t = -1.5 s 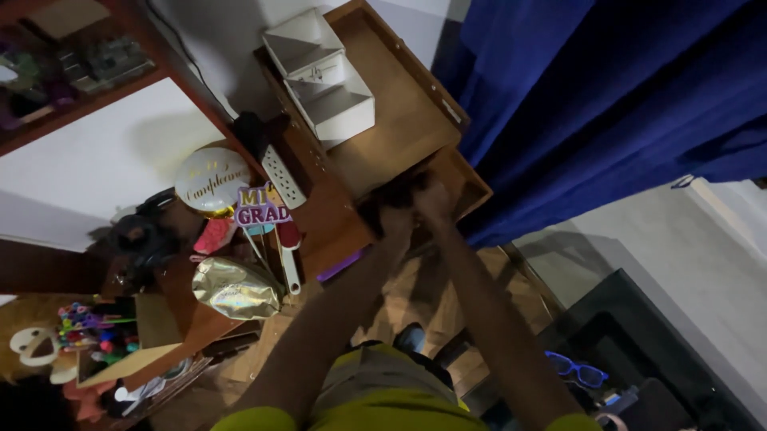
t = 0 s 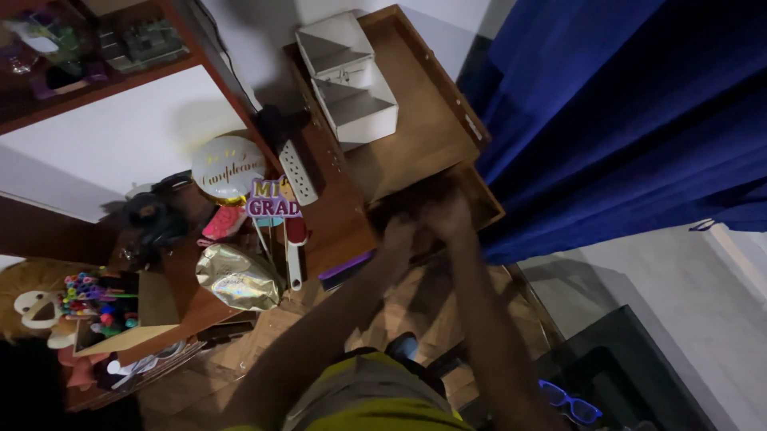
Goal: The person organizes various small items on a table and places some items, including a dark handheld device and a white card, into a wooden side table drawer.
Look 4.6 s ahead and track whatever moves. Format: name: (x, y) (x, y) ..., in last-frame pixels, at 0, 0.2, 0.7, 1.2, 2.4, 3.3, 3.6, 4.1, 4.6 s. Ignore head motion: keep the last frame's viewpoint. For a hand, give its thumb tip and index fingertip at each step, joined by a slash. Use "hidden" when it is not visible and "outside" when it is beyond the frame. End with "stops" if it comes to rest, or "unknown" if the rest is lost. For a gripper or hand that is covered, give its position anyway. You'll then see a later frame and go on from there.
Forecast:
left hand: (420, 219)/(412, 214) (401, 244)/(399, 233) (372, 258)/(379, 249) (350, 264)/(357, 258) outside outside outside outside/(612, 429) outside
right hand: (451, 176)/(432, 177) (465, 180)/(426, 172) (451, 181)/(422, 165) (444, 207)/(423, 197) outside outside outside outside outside

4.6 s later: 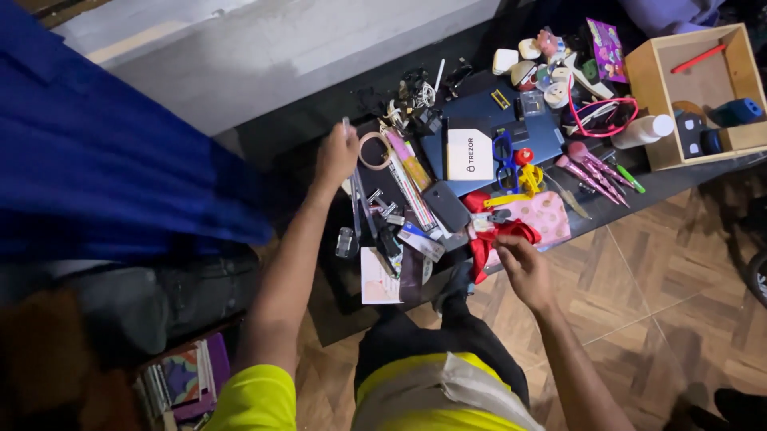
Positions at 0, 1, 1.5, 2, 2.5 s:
clear plastic ruler: hidden (647, 250) (744, 218) (740, 168) (651, 266)
left hand: (352, 134)/(351, 136) (670, 209)/(658, 178) outside/(756, 150) (759, 191)/(749, 182) (686, 271)/(671, 258)
right hand: (498, 248)/(496, 236) (647, 310)/(637, 303) (734, 278)/(719, 273) (744, 236)/(741, 239) (696, 290)/(690, 310)

